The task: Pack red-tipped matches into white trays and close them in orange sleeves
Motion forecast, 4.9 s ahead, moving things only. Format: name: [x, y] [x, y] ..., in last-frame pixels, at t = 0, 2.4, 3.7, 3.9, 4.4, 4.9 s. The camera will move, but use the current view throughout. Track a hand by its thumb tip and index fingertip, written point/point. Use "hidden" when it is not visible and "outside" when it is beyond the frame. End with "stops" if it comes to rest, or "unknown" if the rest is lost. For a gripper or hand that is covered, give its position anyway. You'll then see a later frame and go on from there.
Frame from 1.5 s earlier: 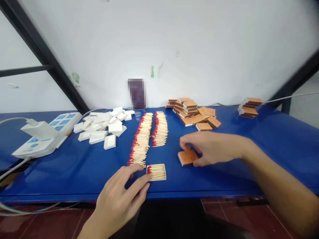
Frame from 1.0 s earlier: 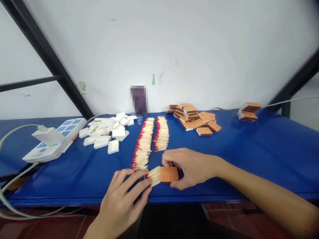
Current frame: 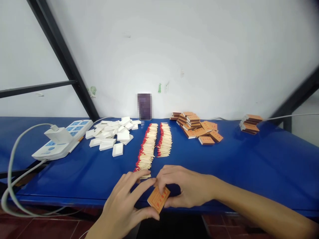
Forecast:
orange matchbox sleeve: [159, 198] [248, 127] stops
white matchbox tray: [118, 149] hidden [155, 191] [155, 191] [155, 192] [160, 187]
small bunch of red-tipped matches: hidden hidden [143, 177] [144, 177] [144, 183] [143, 183]
right hand: [164, 212]/[163, 199] [211, 131]/[206, 132] [163, 208]/[158, 180] [162, 208]/[154, 180] [162, 210]/[156, 183] [164, 200]/[168, 182]

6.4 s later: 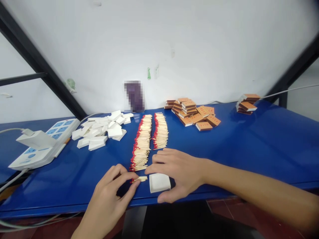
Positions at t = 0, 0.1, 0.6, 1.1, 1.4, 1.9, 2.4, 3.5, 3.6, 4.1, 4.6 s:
left hand: [137, 181]/[138, 180] [138, 182]/[138, 181] [139, 183]/[138, 173] [139, 183]/[140, 170] [139, 182]/[140, 171] [139, 182]/[140, 171] [137, 183]/[139, 179] [138, 185]/[139, 172] [138, 185]/[139, 173] [138, 183]/[139, 172] [136, 183]/[140, 177]
right hand: [158, 206]/[147, 176] [158, 205]/[148, 175] [160, 194]/[148, 176] [160, 190]/[145, 170] [160, 191]/[146, 171] [159, 191]/[145, 170] [160, 191]/[147, 172] [160, 190]/[146, 170] [160, 191]/[146, 171] [160, 193]/[148, 173] [162, 195]/[146, 172]

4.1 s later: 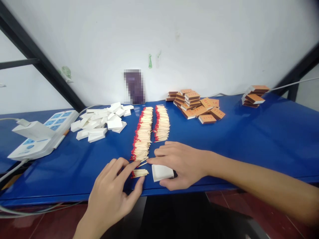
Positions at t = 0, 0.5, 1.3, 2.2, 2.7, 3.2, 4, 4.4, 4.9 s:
left hand: [139, 175]/[139, 164] [136, 175]/[140, 169] [135, 172]/[138, 162] [136, 173]/[138, 166] [137, 174]/[141, 168] [138, 175]/[144, 170] [135, 174]/[140, 168] [132, 176]/[137, 163] [134, 174]/[138, 165]

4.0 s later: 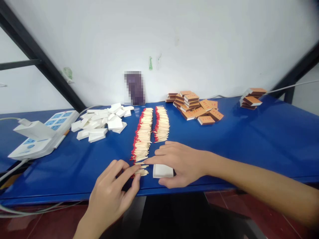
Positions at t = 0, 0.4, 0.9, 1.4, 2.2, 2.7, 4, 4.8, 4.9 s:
left hand: [136, 173]/[140, 167] [132, 175]/[137, 163] [134, 174]/[138, 165] [135, 173]/[138, 165] [136, 173]/[138, 167] [136, 173]/[138, 164] [138, 174]/[138, 171] [142, 171]/[136, 176] [141, 170]/[136, 177]

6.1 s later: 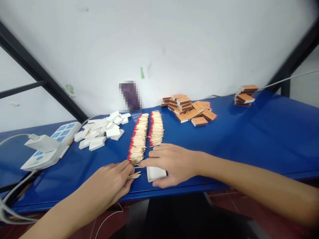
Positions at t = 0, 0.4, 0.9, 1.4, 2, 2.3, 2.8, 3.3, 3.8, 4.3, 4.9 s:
white matchbox tray: [157, 173] [156, 171] [156, 171] [162, 169] [156, 169] [155, 170] [154, 170] [156, 169] [156, 173] stops
small bunch of red-tipped matches: [134, 175] [134, 174] [138, 169] [145, 170] [155, 171] [155, 171] [155, 171] [155, 170] [156, 174] stops
left hand: [132, 176]/[132, 180] [131, 174]/[129, 180] [136, 170]/[136, 175] [158, 171]/[159, 172] [137, 175]/[143, 167] [130, 181]/[133, 180] [139, 173]/[141, 176] [145, 175]/[149, 170] [153, 179]/[151, 168] [153, 183]/[154, 172] [154, 182]/[155, 173]
right hand: [153, 186]/[142, 167] [153, 184]/[142, 165] [155, 184]/[140, 161] [156, 184]/[138, 141] [155, 169]/[143, 151] [159, 166]/[159, 166] [156, 155]/[159, 159] [163, 158]/[165, 160] [161, 164]/[164, 164] [165, 166]/[165, 166] [163, 174]/[161, 168]

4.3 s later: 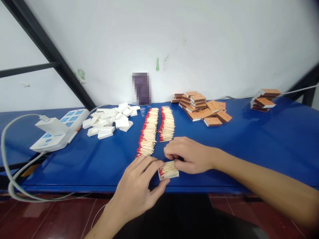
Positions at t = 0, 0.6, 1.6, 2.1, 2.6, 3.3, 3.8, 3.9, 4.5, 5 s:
left hand: [165, 177]/[166, 167] [166, 177]/[167, 168] [163, 175]/[166, 167] [164, 175]/[167, 168] [164, 176]/[167, 172] [165, 176]/[165, 171] [148, 170]/[150, 162] [139, 164]/[142, 159] [140, 162]/[143, 161] [140, 162]/[144, 161]
right hand: [178, 162]/[178, 162] [176, 170]/[174, 164] [170, 163]/[176, 165] [172, 166]/[176, 165] [169, 171]/[174, 165] [171, 173]/[173, 166] [169, 185]/[164, 163] [171, 188]/[164, 163] [167, 190]/[154, 160] [164, 181]/[150, 157]

